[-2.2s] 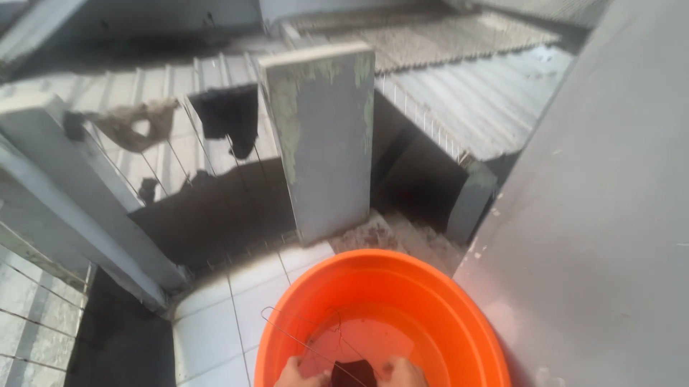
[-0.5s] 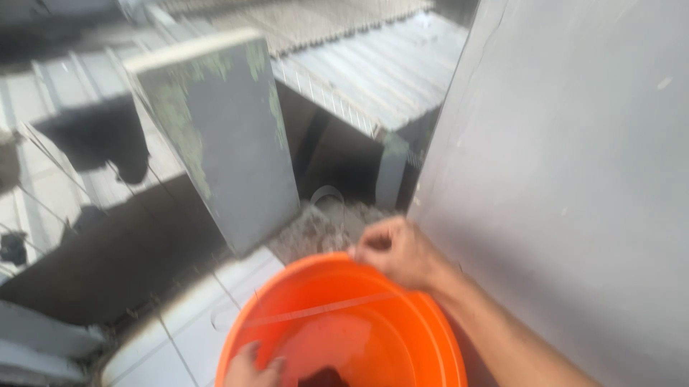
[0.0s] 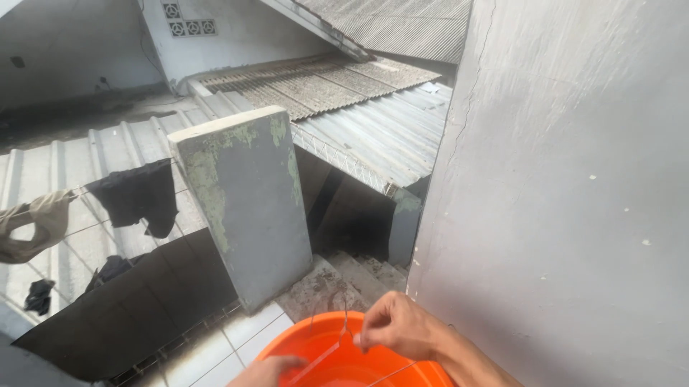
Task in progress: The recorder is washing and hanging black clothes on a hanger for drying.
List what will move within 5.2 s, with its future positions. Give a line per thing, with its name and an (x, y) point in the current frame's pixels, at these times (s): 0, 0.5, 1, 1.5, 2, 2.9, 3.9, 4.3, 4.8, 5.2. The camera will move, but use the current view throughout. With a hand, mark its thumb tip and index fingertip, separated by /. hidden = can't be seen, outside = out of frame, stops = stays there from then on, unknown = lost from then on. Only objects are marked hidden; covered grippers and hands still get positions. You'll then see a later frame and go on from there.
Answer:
metal wire hanger: (350, 365) (357, 347) (411, 326) (421, 334) (398, 345) outside stops
black cloth cap with white label: outside outside outside outside outside outside outside outside outside (425, 373)
left hand: (298, 385)/(294, 354) outside outside outside outside outside outside outside outside outside
right hand: (365, 341)/(363, 347) (349, 312)/(358, 313) (368, 301)/(372, 301) (381, 333)/(381, 332) (385, 331)/(376, 326) outside outside outside (398, 380)/outside (409, 358)/(404, 367)

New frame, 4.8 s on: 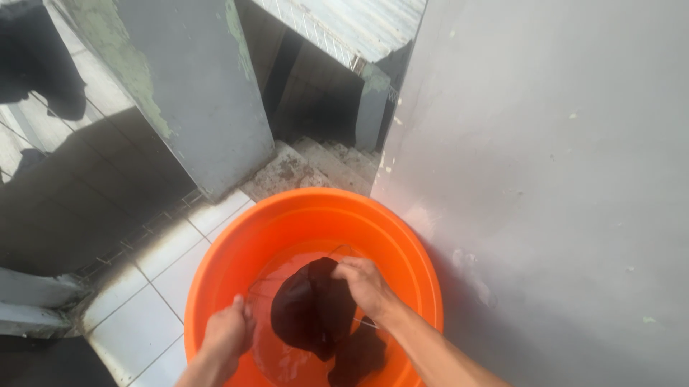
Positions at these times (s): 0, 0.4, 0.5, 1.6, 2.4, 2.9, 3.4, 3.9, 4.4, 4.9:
black cloth cap with white label: (313, 306) (319, 279) (319, 285) (315, 257) (269, 256) (268, 263) (297, 284) (298, 300) (309, 283) (284, 276)
left hand: (239, 295)/(246, 313) (268, 362)/(263, 310) (272, 343)/(231, 318) (283, 358)/(284, 344) (257, 289)/(268, 285) (201, 278)/(226, 262) (240, 252)/(274, 244) (291, 256)/(295, 268) (278, 262)/(273, 262) (261, 227)/(283, 233)
right hand: (336, 272)/(331, 281) (345, 252)/(341, 260) (350, 254)/(343, 257) (352, 212)/(320, 212) (309, 215)/(284, 223) (334, 220)/(313, 221) (345, 252)/(332, 249) (307, 257)/(295, 254) (311, 238)/(301, 250) (291, 253)/(294, 249)

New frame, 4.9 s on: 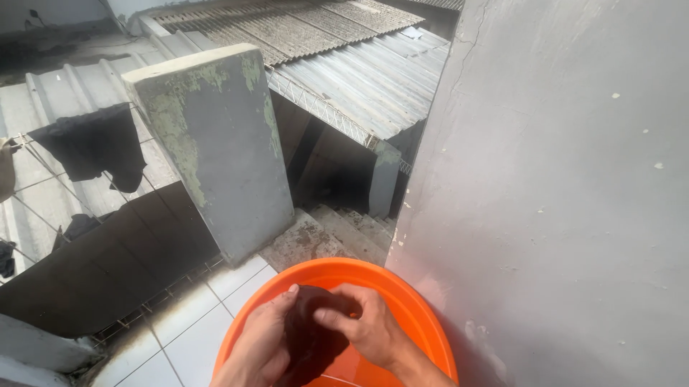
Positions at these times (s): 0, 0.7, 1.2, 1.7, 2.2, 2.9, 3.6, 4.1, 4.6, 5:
black cloth cap with white label: (314, 333) (323, 332) (323, 333) (325, 321) (335, 332) (321, 344) (335, 351) (345, 342) (338, 339) (298, 348)
left hand: (292, 286)/(312, 291) (295, 351)/(298, 313) (313, 342)/(300, 320) (281, 340)/(276, 340) (271, 336)/(273, 352) (291, 308)/(307, 313) (321, 336)/(333, 342) (329, 327)/(345, 321) (313, 316)/(318, 307) (285, 325)/(291, 321)
right hand: (322, 310)/(324, 307) (335, 306)/(314, 298) (328, 294)/(318, 295) (333, 270)/(328, 275) (353, 289)/(356, 294) (340, 308)/(344, 322) (331, 319)/(339, 333) (346, 288)/(340, 314) (322, 315)/(325, 310) (359, 340)/(364, 317)

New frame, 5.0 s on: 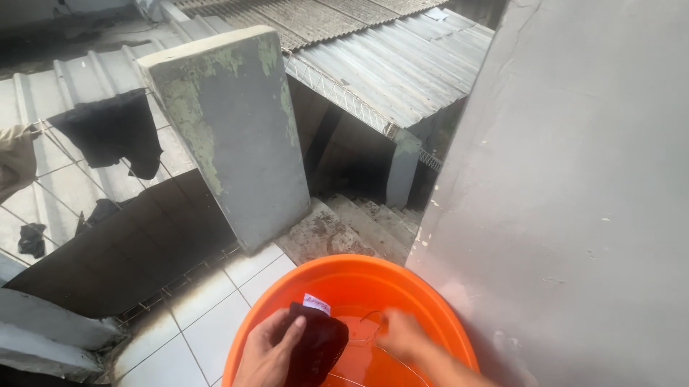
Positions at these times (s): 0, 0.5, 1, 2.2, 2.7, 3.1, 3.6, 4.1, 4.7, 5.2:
metal wire hanger: (353, 360) (358, 338) (376, 347) (417, 355) (405, 341) (431, 359) (426, 359) (432, 365) (406, 334) (411, 347)
black cloth cap with white label: (315, 344) (310, 351) (335, 342) (340, 328) (337, 334) (338, 309) (324, 301) (333, 321) (330, 273) (289, 265)
left hand: (303, 318)/(310, 315) (300, 355)/(291, 320) (326, 349)/(326, 318) (322, 321)/(277, 290) (320, 320)/(278, 282) (308, 328)/(319, 278) (309, 304)/(297, 296) (305, 296)/(298, 322) (322, 275)/(307, 288) (239, 229)/(259, 237)
right hand: (378, 340)/(384, 316) (377, 344)/(375, 341) (391, 340)/(361, 327) (340, 285)/(327, 288) (348, 272)/(362, 242) (373, 263)/(357, 269) (361, 268)/(356, 269) (357, 268)/(349, 266) (360, 257)/(353, 252) (349, 259)/(343, 255)

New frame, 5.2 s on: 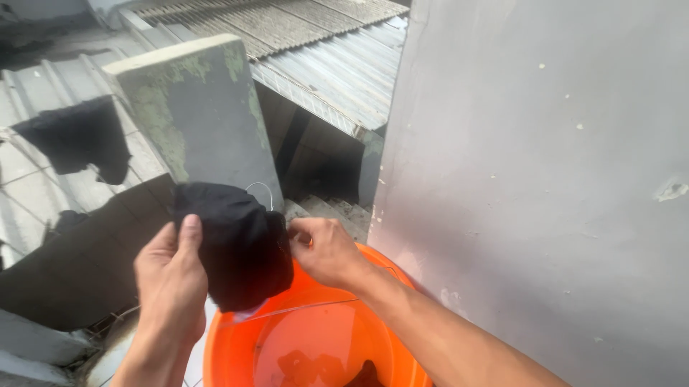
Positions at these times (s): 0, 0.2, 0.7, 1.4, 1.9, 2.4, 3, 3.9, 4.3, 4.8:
metal wire hanger: (282, 274) (285, 280) (294, 228) (292, 214) (288, 223) (276, 252) (280, 250) (277, 226) (279, 228) (288, 218)
black cloth cap with white label: (237, 247) (230, 241) (249, 270) (265, 284) (285, 289) (244, 287) (251, 300) (253, 289) (260, 294) (259, 287)
left hand: (186, 218)/(208, 224) (170, 219)/(200, 207) (206, 248)/(217, 229) (229, 255)/(232, 245) (245, 257)/(260, 245) (207, 261)/(214, 251) (228, 285)/(205, 244) (235, 275)/(235, 253) (231, 265)/(233, 247) (249, 295)/(249, 266)
right hand: (294, 239)/(290, 237) (297, 244)/(288, 240) (317, 224)/(291, 220) (291, 229)/(276, 222) (289, 218)/(283, 220) (274, 228)/(267, 238) (280, 217)/(274, 234) (279, 185)/(277, 199) (276, 189)/(269, 200) (280, 165)/(277, 177)

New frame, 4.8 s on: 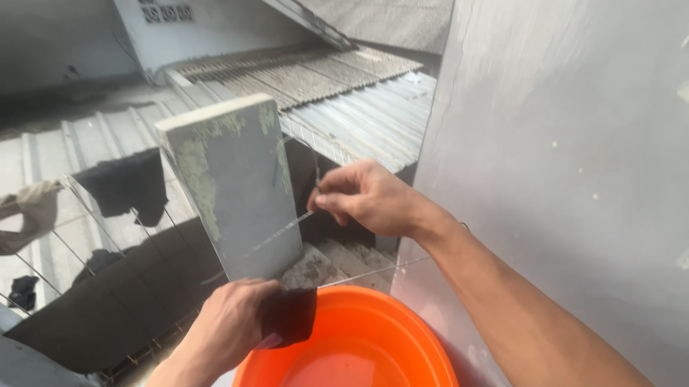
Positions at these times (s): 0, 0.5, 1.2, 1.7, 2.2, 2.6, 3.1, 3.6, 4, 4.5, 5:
metal wire hanger: (321, 249) (321, 248) (326, 269) (326, 271) (331, 273) (326, 281) (346, 284) (333, 306) (328, 303) (330, 299) (325, 295)
black cloth cap with white label: (284, 317) (271, 318) (277, 333) (269, 365) (271, 374) (271, 380) (279, 382) outside outside outside outside
small black sock: outside outside outside outside outside outside (426, 373) (375, 382) (390, 356) (392, 337) (374, 332)
left hand: (274, 324)/(277, 296) (274, 323)/(261, 297) (270, 308)/(260, 278) (270, 334)/(277, 328) (275, 331)/(278, 329) (271, 347)/(273, 343) (281, 343)/(284, 343) (271, 368)/(267, 370) (271, 364)/(268, 364) (274, 358)/(272, 359) (273, 353)/(271, 357)
right hand: (317, 200)/(313, 212) (318, 201)/(312, 212) (327, 235)/(322, 243) (330, 240)/(324, 246) (363, 272)/(366, 242) outside/(364, 380) outside/(383, 360) outside/(365, 386) (360, 361)/(353, 360) (356, 337)/(363, 357) (351, 341)/(353, 350)

